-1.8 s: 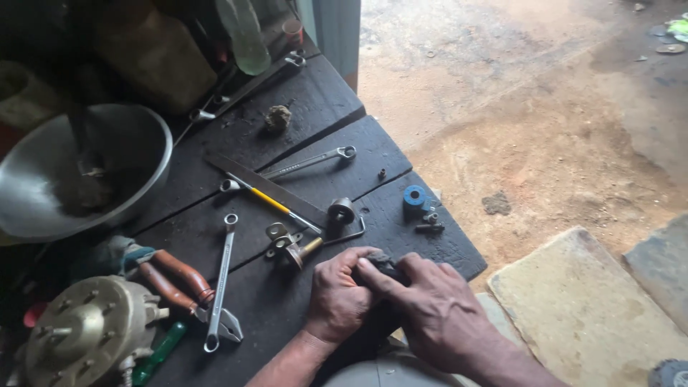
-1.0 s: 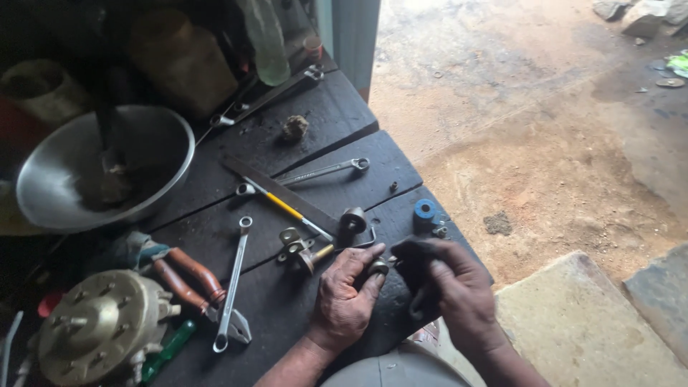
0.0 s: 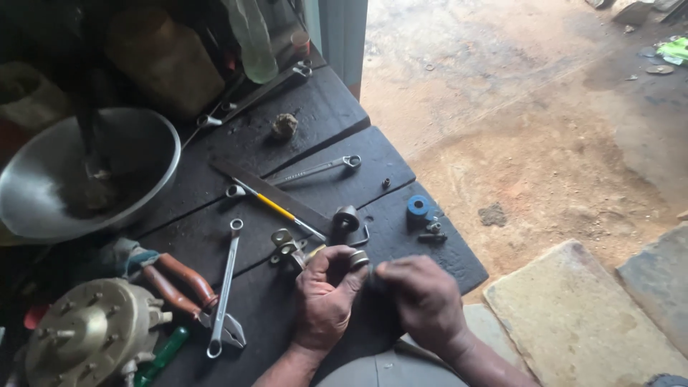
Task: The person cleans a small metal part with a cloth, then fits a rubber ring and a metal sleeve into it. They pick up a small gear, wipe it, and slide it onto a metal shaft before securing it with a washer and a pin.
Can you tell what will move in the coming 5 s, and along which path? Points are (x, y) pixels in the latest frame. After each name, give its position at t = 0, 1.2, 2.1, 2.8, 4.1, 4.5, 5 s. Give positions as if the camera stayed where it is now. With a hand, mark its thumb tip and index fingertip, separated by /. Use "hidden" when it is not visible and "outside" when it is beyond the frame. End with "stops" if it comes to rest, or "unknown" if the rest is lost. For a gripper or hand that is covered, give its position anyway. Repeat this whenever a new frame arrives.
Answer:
dark cleaning cloth: (381, 299) (373, 296) (377, 294) (385, 290) (378, 293) (388, 279) (389, 281)
right hand: (398, 284)/(383, 267) (383, 284)/(366, 264) (389, 282)/(373, 261) (396, 277)/(381, 260) (388, 285)/(375, 268) (407, 270)/(396, 256) (405, 269)/(393, 255)

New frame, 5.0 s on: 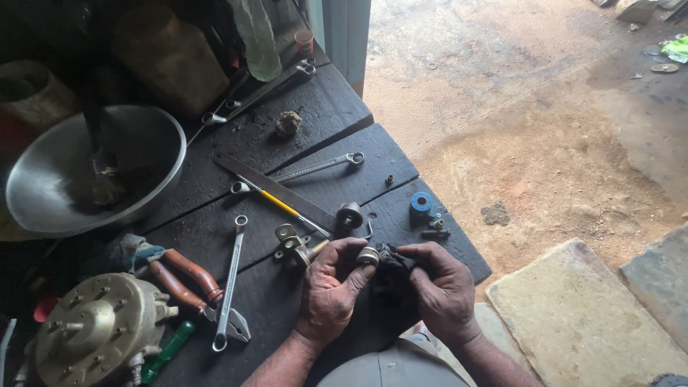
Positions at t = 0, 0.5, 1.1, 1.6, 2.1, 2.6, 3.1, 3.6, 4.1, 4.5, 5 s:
small round metal gear: (368, 257) (371, 259) (356, 258) (394, 179) (439, 88) (412, 75) (407, 77) (402, 78) (400, 119) (398, 146) (403, 153)
dark cleaning cloth: (394, 279) (387, 288) (387, 280) (375, 307) (385, 274) (387, 277) (383, 268) (380, 265) (390, 261) stops
left hand: (374, 267)/(367, 249) (373, 268)/(371, 257) (362, 271)/(357, 244) (366, 270)/(376, 266) (396, 291)/(388, 269) (393, 289)/(387, 269) (392, 287)/(390, 268) (388, 291)/(385, 271) (392, 287)/(390, 266) stops
right hand: (410, 267)/(399, 254) (392, 275)/(382, 257) (400, 278)/(387, 260) (375, 282)/(370, 245) (429, 95)/(448, 77) (411, 84)/(412, 81) (401, 117)/(397, 118) (401, 93)/(413, 87) (405, 141)/(406, 136) (397, 143)/(395, 139) (416, 147)/(394, 119)

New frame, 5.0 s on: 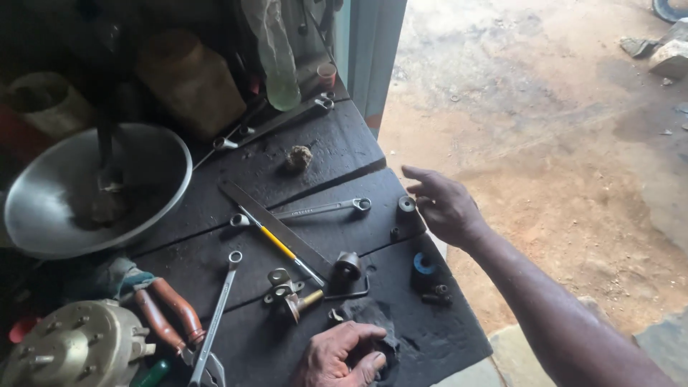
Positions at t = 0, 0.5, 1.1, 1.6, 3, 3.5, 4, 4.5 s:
small round metal gear: (406, 205) (420, 162) (434, 144) (416, 163) (422, 166) (430, 153) (399, 191) (430, 267)
left hand: (379, 358)/(378, 332) (378, 362)/(379, 335) (375, 359)/(374, 333) (380, 360)/(381, 334) (378, 361)/(378, 335) (377, 360)/(377, 334) (378, 357)/(378, 331) outside/(373, 352)
right hand: (420, 200)/(400, 170) (408, 180)/(413, 171) (422, 162)/(422, 157) (405, 186)/(406, 171) (416, 185)/(413, 170) (421, 174)/(415, 160) (411, 198)/(405, 190) (445, 284)/(426, 253)

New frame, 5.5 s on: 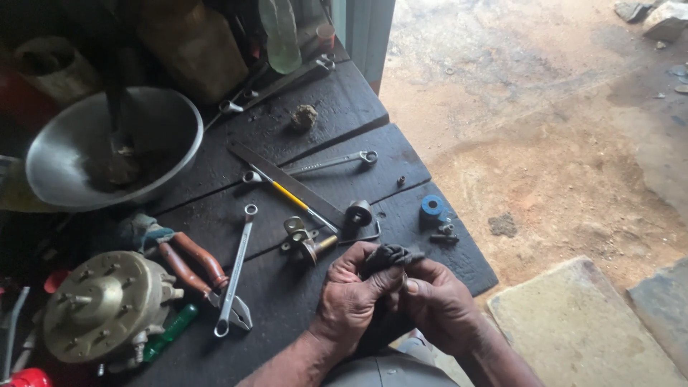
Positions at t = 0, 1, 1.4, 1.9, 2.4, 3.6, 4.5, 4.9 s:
small round metal gear: (402, 278) (383, 283) (379, 270) (361, 302) (388, 255) (351, 247) (383, 249) (387, 245)
dark cleaning cloth: (387, 269) (360, 286) (368, 294) (364, 287) (383, 290) (389, 290) stops
left hand: (400, 270)/(397, 260) (352, 260)/(363, 263) (377, 272)/(382, 256) (352, 247)/(364, 259) (398, 272)/(377, 239) (358, 253)/(348, 239) (387, 278)/(382, 262) (382, 272)/(383, 248)
right hand: (410, 285)/(394, 270) (398, 290)/(382, 270) (380, 291)/(373, 258) (367, 314)/(364, 284) (390, 271)/(399, 241) (406, 282)/(403, 271) (388, 273)/(388, 259) (393, 266)/(391, 256)

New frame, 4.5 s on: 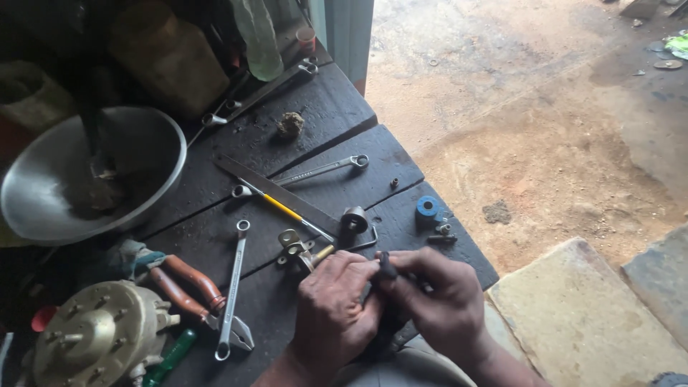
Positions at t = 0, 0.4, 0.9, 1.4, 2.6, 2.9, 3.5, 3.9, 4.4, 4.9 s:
small round metal gear: (380, 259) (383, 255) hidden hidden (366, 261) (373, 263) (370, 268) (377, 275) (366, 274) (369, 281)
dark cleaning cloth: (391, 301) (392, 301) (388, 300) (401, 308) (375, 316) (381, 309) (390, 311) (388, 312) (382, 317) (386, 319)
left hand: (385, 288)/(380, 273) (380, 283)/(379, 259) (377, 286)/(383, 258) (384, 296)/(388, 266) (360, 260)/(367, 259) (370, 263)/(373, 258) (356, 266)/(377, 261) (360, 269)/(381, 268) (353, 269)/(371, 262) (359, 275)/(379, 268)
right hand: (387, 283)/(386, 268) (391, 275)/(389, 265) (389, 280)/(388, 268) (398, 284)/(398, 284) (375, 295)/(377, 286) (392, 281)/(392, 267) (392, 281)/(388, 265) (384, 274)/(381, 258) (385, 285)/(380, 274) (379, 282)/(384, 276)

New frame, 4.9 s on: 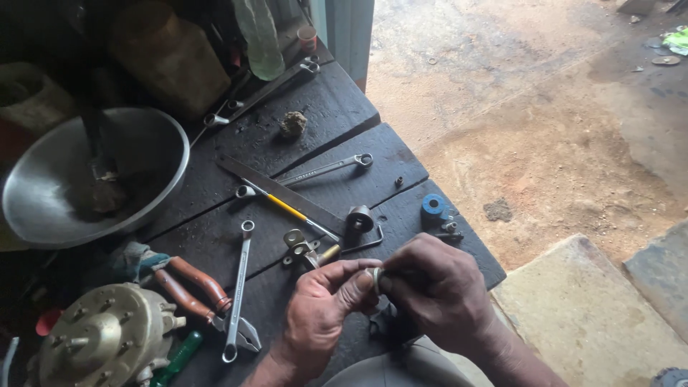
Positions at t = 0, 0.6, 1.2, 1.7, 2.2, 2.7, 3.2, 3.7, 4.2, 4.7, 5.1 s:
small round metal gear: (374, 279) (322, 270) (305, 293) (306, 304) (378, 276) (366, 276) (355, 275) (369, 269) (367, 271) (373, 262) (395, 256)
dark cleaning cloth: (392, 317) (413, 304) (397, 322) (407, 302) (404, 295) (420, 283) (403, 307) (405, 299) (401, 311) (410, 304) (420, 299)
left hand: (364, 273)/(383, 266) (301, 264)/(327, 256) (279, 287)/(313, 282) (279, 294)/(313, 289) (378, 288)/(380, 265) (354, 286)/(360, 286) (337, 260)/(361, 248) (356, 268)/(375, 246) (354, 271)/(364, 255) (367, 268)/(370, 248) (399, 273)/(388, 245)
right hand: (384, 280)/(389, 273) (428, 265)/(429, 246) (385, 304)/(388, 301) (396, 288)/(392, 286) (402, 268)/(394, 271) (440, 226)/(431, 225) (383, 282)/(372, 265) (393, 285)/(380, 268) (385, 281)/(375, 269) (396, 280)/(384, 261) (409, 263)/(403, 254)

